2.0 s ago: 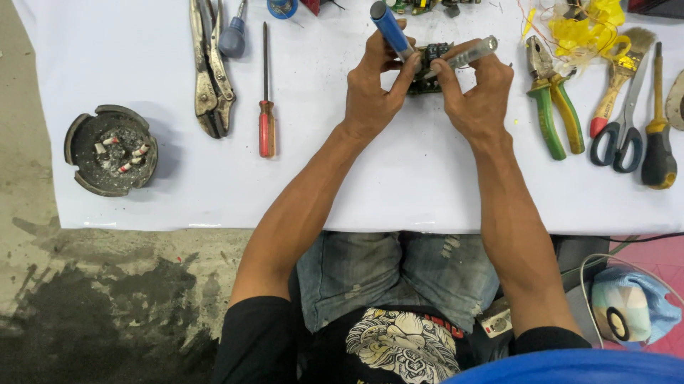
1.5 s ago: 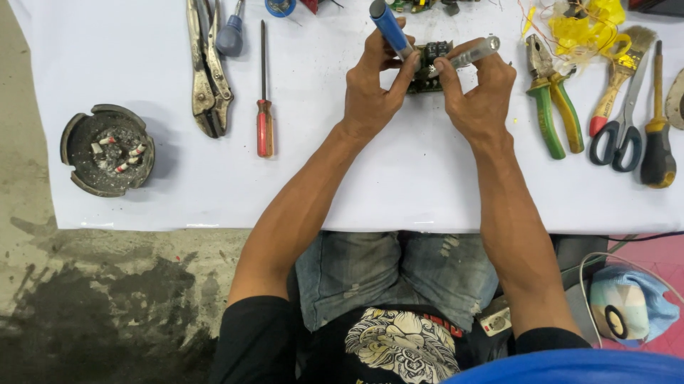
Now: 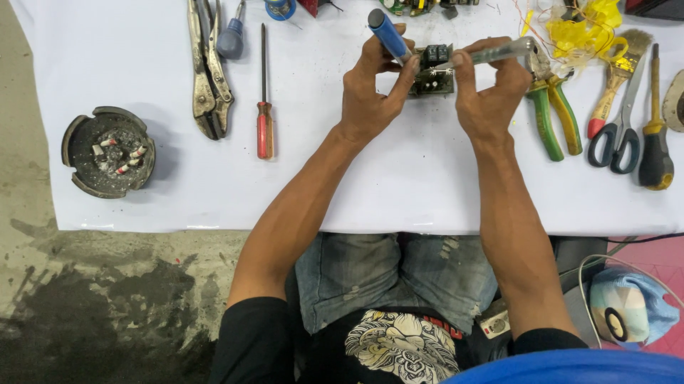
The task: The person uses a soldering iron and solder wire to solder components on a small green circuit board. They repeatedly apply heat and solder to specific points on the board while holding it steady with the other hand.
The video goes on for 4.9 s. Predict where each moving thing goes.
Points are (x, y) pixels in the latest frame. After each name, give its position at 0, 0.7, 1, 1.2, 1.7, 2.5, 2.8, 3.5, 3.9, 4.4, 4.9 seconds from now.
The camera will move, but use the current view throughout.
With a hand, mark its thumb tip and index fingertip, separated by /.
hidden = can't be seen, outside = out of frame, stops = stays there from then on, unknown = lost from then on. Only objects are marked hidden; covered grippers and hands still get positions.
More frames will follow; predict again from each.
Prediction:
blue-handled soldering tool: (392, 39) (403, 41) (398, 40) (399, 38) (394, 35) (375, 30) (379, 29) (381, 31) (381, 29) (378, 28) (375, 25)
slim silver metal tool: (489, 54) (465, 55) (456, 60) (455, 61) (460, 56) (487, 46) (461, 44) (448, 43) (444, 47) (460, 43) (448, 54)
left hand: (415, 63)/(399, 30) (423, 70)/(410, 32) (421, 69)/(406, 33) (421, 69)/(406, 32) (418, 65)/(404, 28) (404, 53)/(380, 19) (406, 51)/(382, 18) (405, 49)/(385, 20) (407, 48)/(383, 17) (407, 50)/(381, 17) (403, 47)/(377, 14)
right hand: (456, 49)/(465, 49) (435, 56)/(447, 59) (432, 60)/(444, 63) (432, 59)/(445, 63) (437, 55)/(447, 59) (455, 39)/(462, 39) (432, 41)/(443, 40) (425, 39)/(435, 42) (421, 41)/(430, 44) (433, 40)/(444, 42) (420, 53)/(428, 55)

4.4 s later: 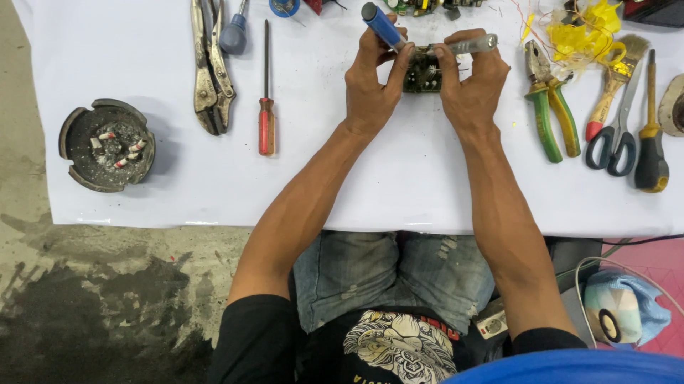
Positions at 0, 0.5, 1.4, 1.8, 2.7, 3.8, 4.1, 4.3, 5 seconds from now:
blue-handled soldering tool: (385, 29) (382, 26) (383, 29) (382, 32) (401, 54) (400, 64) (394, 60) (385, 51) (381, 46)
slim silver metal tool: (465, 46) (453, 56) (461, 54) (491, 50) (499, 56) (499, 63) (514, 54) (505, 54) (474, 43)
small green circuit board: (423, 69) (427, 69) (427, 70) (431, 68) (439, 71) (441, 78) (441, 75) (440, 75) (433, 62)
left hand: (412, 51)/(388, 18) (409, 48)/(384, 15) (409, 48)/(385, 19) (411, 53)/(388, 22) (423, 72)/(407, 43) (421, 79)/(405, 52) (417, 72)/(401, 48) (410, 64)/(394, 41) (404, 58)/(388, 33)
right hand: (439, 41)/(450, 45) (425, 55)/(433, 57) (432, 52)/(440, 54) (458, 45)/(465, 45) (473, 52)/(482, 56) (482, 53)/(483, 53) (502, 45)/(498, 44) (486, 46)/(481, 46) (446, 41)/(454, 43)

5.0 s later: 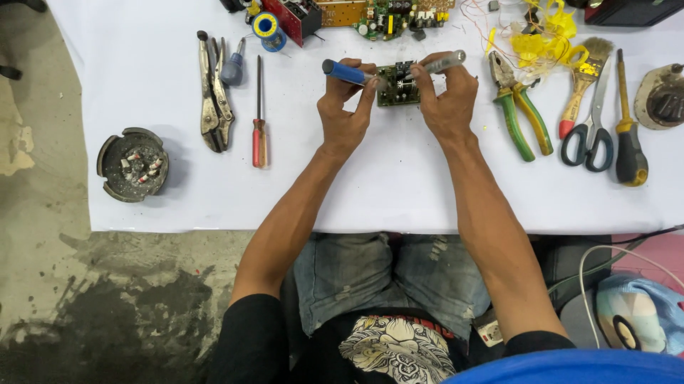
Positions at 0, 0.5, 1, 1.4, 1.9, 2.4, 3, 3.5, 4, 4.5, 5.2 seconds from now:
blue-handled soldering tool: (353, 75) (347, 75) (350, 78) (365, 80) (374, 85) (372, 87) (373, 84) (363, 79) (353, 70) (355, 65) (355, 61)
slim silver metal tool: (438, 65) (431, 67) (446, 63) (459, 65) (463, 65) (471, 61) (468, 63) (463, 70) (469, 71) (456, 67) (465, 71)
left hand: (375, 83)/(358, 63) (370, 82)/(351, 64) (374, 82)/(354, 66) (388, 88)/(372, 69) (396, 96)/(384, 77) (395, 96)/(382, 78) (397, 94)/(381, 74) (390, 88)/(370, 67) (378, 78)/(358, 60) (380, 71)/(362, 56) (380, 67)/(362, 51)
right hand: (413, 65)/(421, 66) (406, 67)/(415, 67) (418, 65)/(427, 64) (431, 68)/(438, 70) (433, 67)/(442, 72) (444, 63)/(451, 66) (441, 67)/(450, 74) (435, 75)/(443, 82) (445, 81)/(470, 27) (446, 74)/(462, 35) (463, 68)/(480, 40)

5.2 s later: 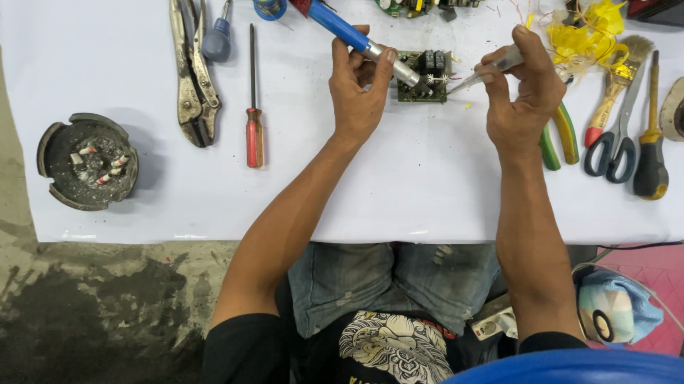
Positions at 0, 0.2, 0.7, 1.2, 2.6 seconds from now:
slim silver metal tool: (492, 67) (494, 69) (489, 68) (487, 65) (454, 46)
left hand: (390, 53)/(370, 31) (390, 53)/(369, 31) (396, 56)/(375, 35) (396, 65)/(369, 39) (400, 65)/(380, 39)
right hand: (488, 63)/(517, 33) (507, 68)/(529, 28) (466, 79)/(471, 56) (458, 70)/(481, 59) (431, 51)/(444, 44)

